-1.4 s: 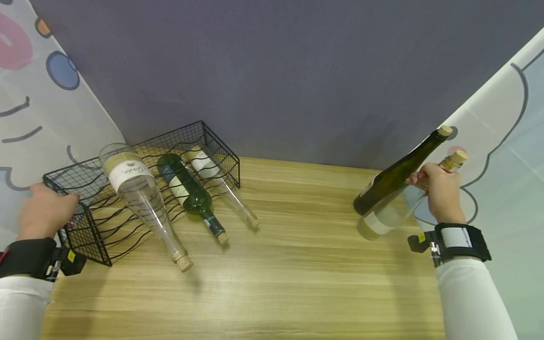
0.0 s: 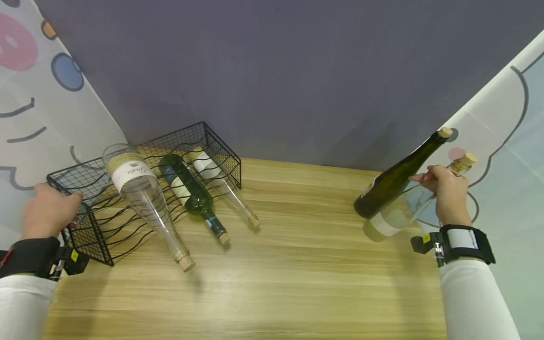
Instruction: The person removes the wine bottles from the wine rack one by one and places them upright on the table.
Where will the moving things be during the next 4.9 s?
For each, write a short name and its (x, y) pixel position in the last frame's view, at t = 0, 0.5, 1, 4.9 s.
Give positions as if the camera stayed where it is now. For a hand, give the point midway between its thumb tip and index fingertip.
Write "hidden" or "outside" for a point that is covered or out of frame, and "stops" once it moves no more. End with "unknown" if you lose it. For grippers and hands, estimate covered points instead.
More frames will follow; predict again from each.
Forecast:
right hand: (434, 170) (434, 163) (472, 134) (166, 238)

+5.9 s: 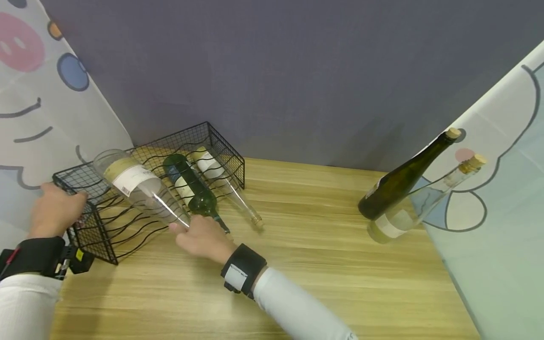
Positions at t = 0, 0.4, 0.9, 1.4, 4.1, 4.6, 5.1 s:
clear glass wine bottle with white and gold label: (149, 192) (149, 193) (148, 195) (149, 194) (226, 159) (254, 152) (281, 152)
right hand: (173, 237) (173, 238) (176, 237) (180, 236) (242, 193) (273, 192) (299, 192)

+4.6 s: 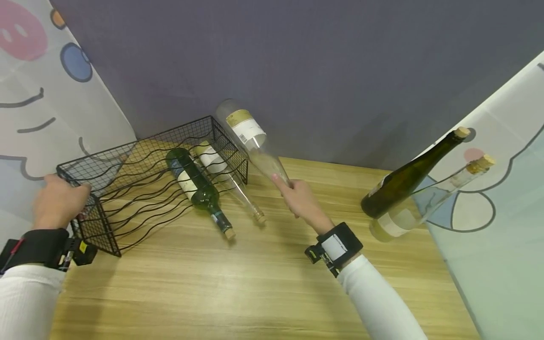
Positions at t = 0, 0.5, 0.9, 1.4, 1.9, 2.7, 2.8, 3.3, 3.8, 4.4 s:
clear glass wine bottle with white and gold label: (258, 148) (286, 149) (305, 149) (325, 153) (326, 160) (324, 171) (323, 173) (322, 178) stops
right hand: (276, 188) (303, 189) (323, 189) (339, 191) (342, 197) (344, 207) (343, 208) (343, 211) (343, 214) (340, 204)

